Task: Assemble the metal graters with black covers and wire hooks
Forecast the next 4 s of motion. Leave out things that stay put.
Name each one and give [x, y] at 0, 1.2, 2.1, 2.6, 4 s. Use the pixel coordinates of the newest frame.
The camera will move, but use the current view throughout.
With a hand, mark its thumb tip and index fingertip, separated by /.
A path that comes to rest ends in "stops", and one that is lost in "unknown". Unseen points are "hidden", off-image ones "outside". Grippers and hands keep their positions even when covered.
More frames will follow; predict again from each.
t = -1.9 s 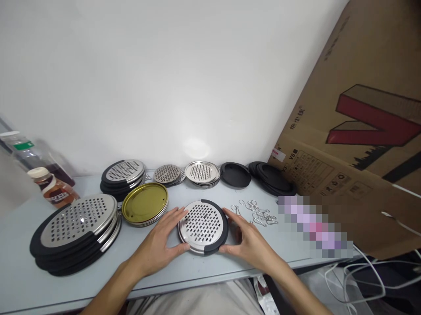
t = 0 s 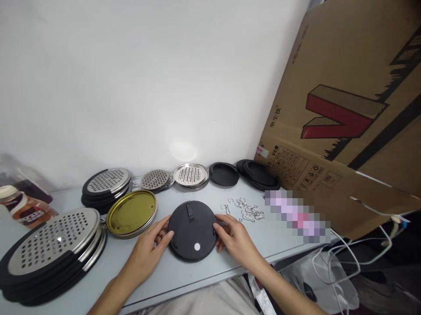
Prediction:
round black cover: [193, 230] [194, 239] stops
small wire hook: hidden [227, 209] [220, 209] [221, 206] [188, 203]
left hand: [171, 232]/[172, 216] [171, 229]/[172, 218] [226, 201]/[224, 198] [221, 211]/[220, 203] [183, 207]/[186, 203]
right hand: [215, 223]/[211, 218] [230, 211]/[226, 210] [227, 214]/[224, 215] [230, 219]/[224, 218] [194, 204]/[191, 202]

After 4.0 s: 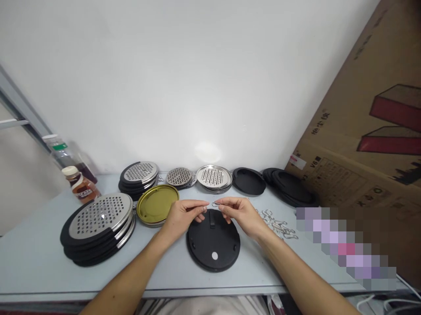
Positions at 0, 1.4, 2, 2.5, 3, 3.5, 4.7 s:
right hand: [218, 206]/[215, 204] [212, 215]/[216, 215] [210, 215]/[212, 215] [212, 215]/[204, 212] [213, 213]/[213, 223] [214, 214]/[211, 224] [211, 216]/[215, 222]

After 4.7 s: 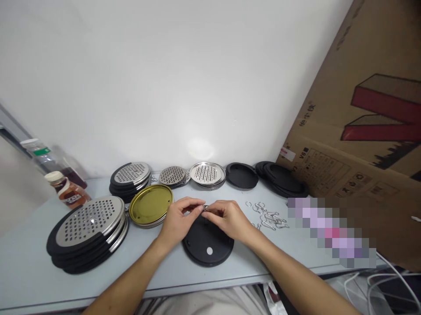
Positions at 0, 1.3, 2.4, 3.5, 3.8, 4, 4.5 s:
left hand: [203, 207]/[206, 204] [200, 206]/[206, 204] [201, 205]/[206, 206] [199, 209]/[206, 207] [200, 210]/[209, 209] [200, 210]/[209, 210] [202, 211]/[213, 210]
right hand: [205, 213]/[209, 219] [213, 207]/[204, 206] [211, 206]/[204, 204] [214, 209]/[202, 207] [213, 208]/[202, 207] [212, 209]/[202, 209] [215, 209]/[208, 211]

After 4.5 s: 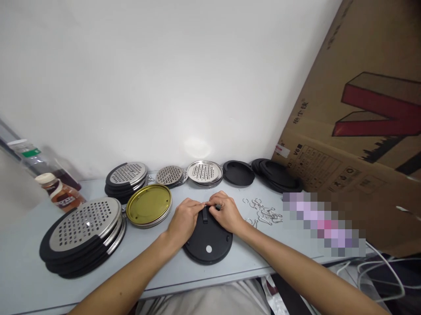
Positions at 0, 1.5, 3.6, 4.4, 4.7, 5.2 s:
round perforated steel grater: hidden [202, 221] [125, 168] stops
round black cover: [208, 235] [195, 212] [109, 176] stops
small wire hook: [206, 204] [218, 197] hidden hidden hidden hidden
round gold metal tray: [149, 204] [149, 204] [146, 201] [204, 221] [205, 226] [206, 228]
left hand: [200, 209]/[211, 208] [186, 230]/[186, 214] [167, 208]/[164, 213] [213, 242]/[220, 249] [214, 247]/[220, 253] [184, 222]/[200, 219]
right hand: [213, 206]/[206, 209] [218, 200]/[217, 202] [218, 215]/[212, 213] [229, 211]/[223, 204] [225, 219]/[218, 208] [227, 216]/[218, 210]

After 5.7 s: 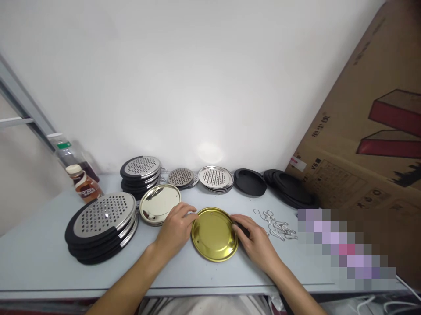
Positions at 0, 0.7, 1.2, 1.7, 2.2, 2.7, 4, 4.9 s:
flat perforated metal disc: [181, 177] [183, 177] [198, 196] [215, 240] [216, 236] [216, 232] stops
left hand: [191, 217]/[202, 218] [192, 185]/[178, 167] [204, 213]/[201, 179] [217, 274]/[222, 226] [219, 259]/[222, 215] [200, 230]/[213, 227] [211, 248]/[208, 231] [212, 249]/[216, 227]
right hand: [235, 225]/[229, 218] [233, 227]/[229, 218] [238, 223]/[231, 214] [237, 223]/[231, 214] [235, 225]/[230, 216] [224, 251]/[221, 220] [225, 249]/[222, 216] [238, 239]/[226, 220]

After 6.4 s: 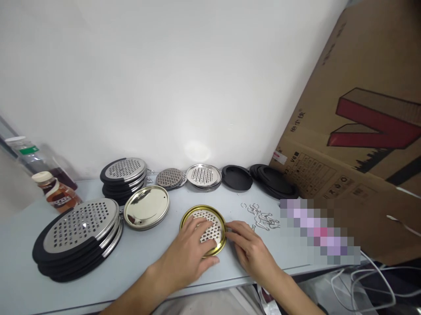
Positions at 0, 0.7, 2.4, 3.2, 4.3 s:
perforated steel grater lid: [203, 175] [203, 175] [203, 175] [210, 198] [201, 228]
left hand: [216, 259]/[217, 248] [215, 264]/[221, 246] [189, 185]/[197, 183] [186, 208]/[187, 205] [176, 226]/[183, 216]
right hand: [237, 239]/[220, 238] [232, 242]/[217, 240] [258, 267]/[248, 254] [240, 201]/[236, 184] [218, 222]/[216, 210]

